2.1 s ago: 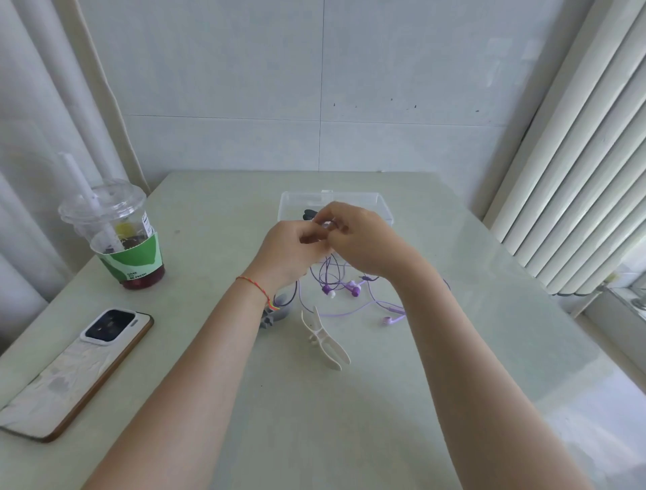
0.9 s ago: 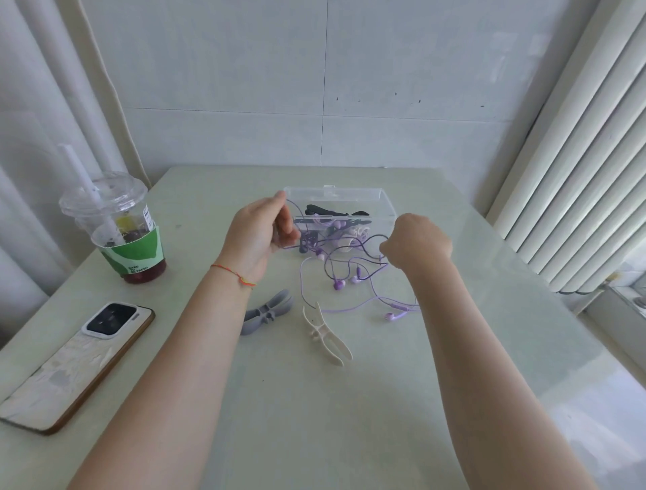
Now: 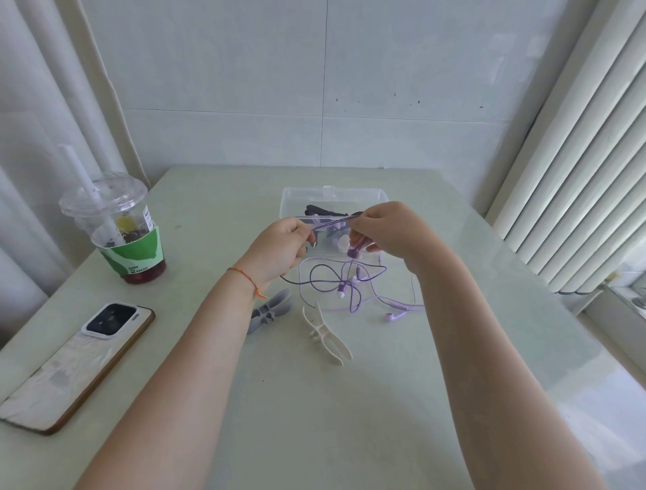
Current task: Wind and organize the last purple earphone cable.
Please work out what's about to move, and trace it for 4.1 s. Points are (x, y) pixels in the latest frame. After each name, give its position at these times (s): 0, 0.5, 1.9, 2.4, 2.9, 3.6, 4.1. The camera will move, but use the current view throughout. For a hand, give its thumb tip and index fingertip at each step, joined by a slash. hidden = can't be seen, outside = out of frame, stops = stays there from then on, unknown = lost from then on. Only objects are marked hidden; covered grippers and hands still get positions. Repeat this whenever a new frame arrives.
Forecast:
dark purple wired earphones: (336, 261) (336, 246) (325, 269) (323, 259) (332, 258) (328, 266) (325, 263)
left hand: (303, 229)/(309, 242) (296, 219)/(295, 231) (315, 219)/(291, 219) (289, 231)/(284, 230) (312, 236)/(329, 230) (333, 231)/(332, 234) (307, 204)/(322, 220)
right hand: (353, 226)/(351, 240) (371, 204)/(360, 218) (351, 237)/(345, 240) (362, 195)/(354, 201) (359, 192)/(352, 196) (352, 193)/(346, 203) (338, 232)/(340, 237)

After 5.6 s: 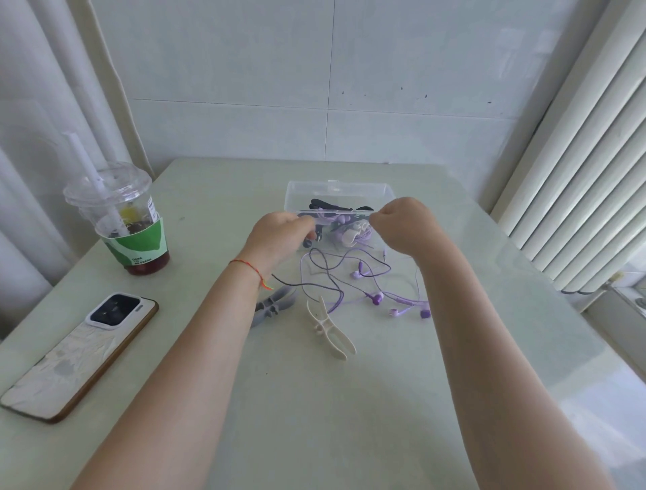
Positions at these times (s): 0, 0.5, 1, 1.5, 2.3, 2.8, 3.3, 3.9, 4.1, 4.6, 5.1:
dark purple wired earphones: (338, 265) (350, 270) (354, 259) (348, 270) (347, 271) (343, 264) (352, 269) (359, 268) (360, 266) (359, 268) (353, 274)
left hand: (309, 223)/(314, 237) (320, 210)/(326, 226) (302, 209)/(305, 221) (322, 205)/(303, 235) (332, 206)/(313, 233) (295, 197)/(298, 203) (333, 214)/(308, 233) (319, 216)/(330, 222) (330, 220)/(344, 220) (323, 189)/(329, 184) (310, 205)/(317, 192)
right hand: (384, 223)/(389, 236) (323, 227)/(330, 247) (399, 211)/(395, 214) (333, 227)/(325, 230) (338, 224)/(319, 211) (387, 205)/(375, 199) (337, 213)/(326, 220) (347, 210)/(325, 202) (349, 204)/(333, 205) (339, 218)/(329, 229) (322, 232)/(330, 248)

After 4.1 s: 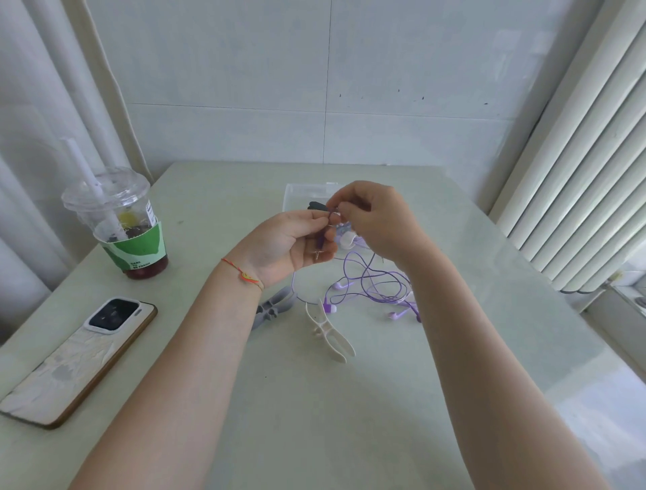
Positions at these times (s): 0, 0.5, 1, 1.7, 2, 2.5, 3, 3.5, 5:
dark purple wired earphones: (358, 269) (357, 270) (351, 277) (357, 271) (356, 271) (353, 270) (355, 270) (355, 270) (369, 282)
left hand: (328, 223)/(342, 222) (320, 192)/(326, 187) (308, 208)/(314, 195) (326, 234)/(343, 226) (337, 226)/(353, 233) (331, 231)/(347, 229) (324, 226)/(337, 235) (328, 233)/(345, 232) (332, 235)/(348, 234)
right hand: (347, 206)/(331, 207) (337, 221)/(327, 232) (320, 235)/(328, 250) (346, 210)/(342, 216) (344, 202)/(341, 209) (349, 201)/(343, 205) (351, 202)/(341, 208) (356, 198)/(344, 205) (335, 218)/(346, 220)

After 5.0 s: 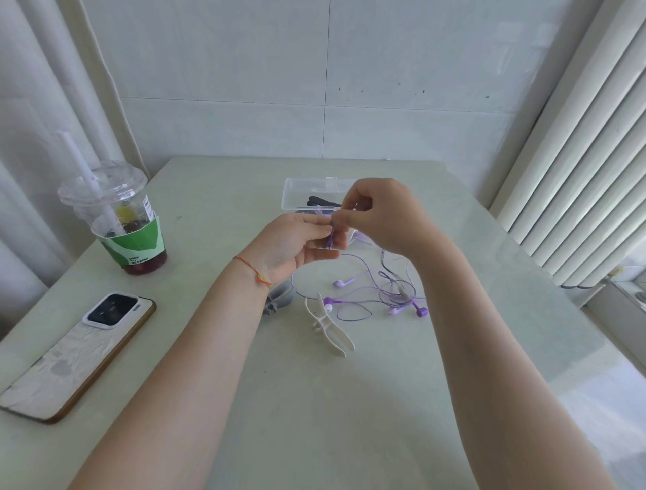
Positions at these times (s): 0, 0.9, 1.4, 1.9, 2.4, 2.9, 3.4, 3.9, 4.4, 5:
dark purple wired earphones: (368, 277) (365, 277) (358, 267) (353, 254) (356, 268) (362, 278) (362, 275) (323, 226) (330, 228) (320, 206)
left hand: (331, 229)/(348, 229) (311, 198)/(322, 192) (335, 216)/(349, 229) (325, 206)/(341, 213) (312, 196)/(325, 182) (316, 201)/(328, 185) (301, 195)/(315, 186) (327, 226)/(338, 222) (321, 204)/(339, 210) (314, 193)/(327, 183)
right hand: (335, 212)/(346, 214) (329, 234)/(331, 246) (334, 213)/(348, 215) (343, 201)/(335, 208) (329, 221)/(323, 231) (322, 234)/(315, 245) (330, 233)/(336, 244) (331, 225)/(339, 237) (336, 206)/(333, 220) (336, 232)/(330, 244)

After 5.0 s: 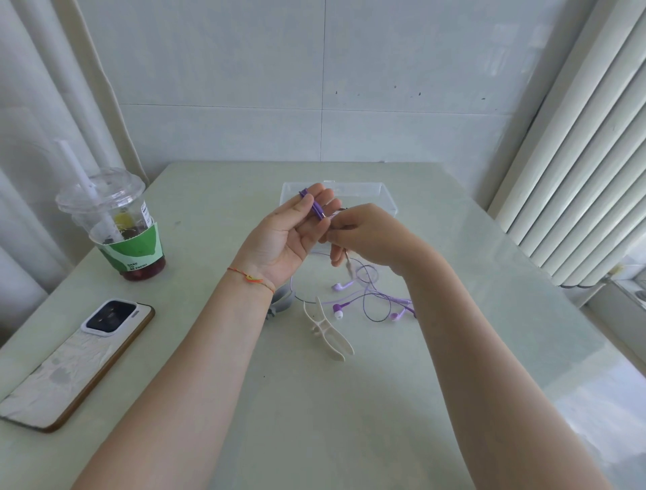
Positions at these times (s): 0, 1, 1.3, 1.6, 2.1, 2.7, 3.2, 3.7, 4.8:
dark purple wired earphones: (317, 210) (327, 240) (325, 239) (321, 229) (304, 226) (317, 219) (305, 209) (306, 218) (316, 224)
left hand: (311, 198)/(323, 187) (329, 221)/(337, 241) (323, 201)/(329, 235) (320, 203)/(319, 221) (306, 202)/(295, 221) (316, 201)/(322, 214) (302, 191)/(310, 192) (314, 220)/(320, 220) (320, 215)/(329, 212)
right hand: (333, 235)/(327, 247) (342, 218)/(336, 217) (343, 208)/(332, 209) (340, 205)/(331, 207) (323, 204)/(314, 207) (350, 197)/(341, 196) (329, 248)/(305, 241) (326, 221)/(331, 239) (325, 249)/(322, 260)

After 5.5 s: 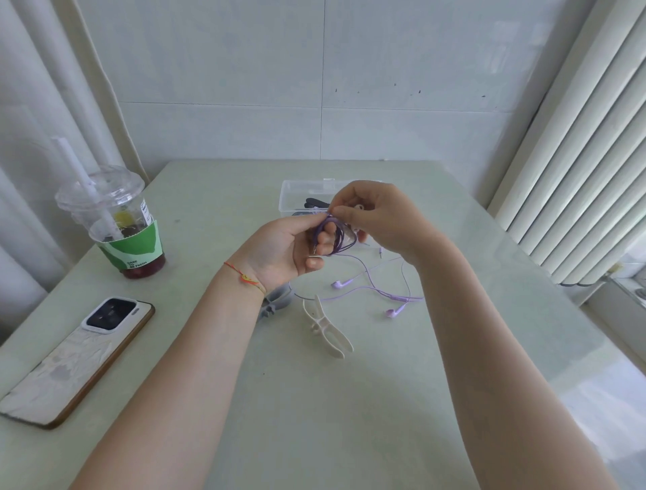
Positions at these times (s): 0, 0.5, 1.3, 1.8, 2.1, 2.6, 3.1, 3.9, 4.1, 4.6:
dark purple wired earphones: (331, 234) (329, 225) (334, 242) (322, 273) (327, 286) (326, 285) (345, 266) (345, 271) stops
gray cable clip: (276, 301) (276, 301) (276, 301) (276, 301) (276, 301) (271, 293) (310, 287) (311, 272) (313, 277) (317, 281)
left hand: (328, 217)/(331, 229) (320, 205)/(323, 216) (329, 233)/(334, 239) (306, 266)/(303, 261) (315, 275)/(315, 278) (271, 295)/(258, 308) (321, 299)/(297, 283) (292, 250)/(314, 257) (303, 258)/(320, 264) (310, 261)/(333, 273)
right hand: (339, 211)/(334, 213) (331, 211)/(316, 208) (338, 228)/(313, 230) (322, 258)/(312, 256) (328, 272)/(321, 270) (331, 272)/(325, 269) (347, 256)/(341, 252) (346, 259)/(343, 259) stops

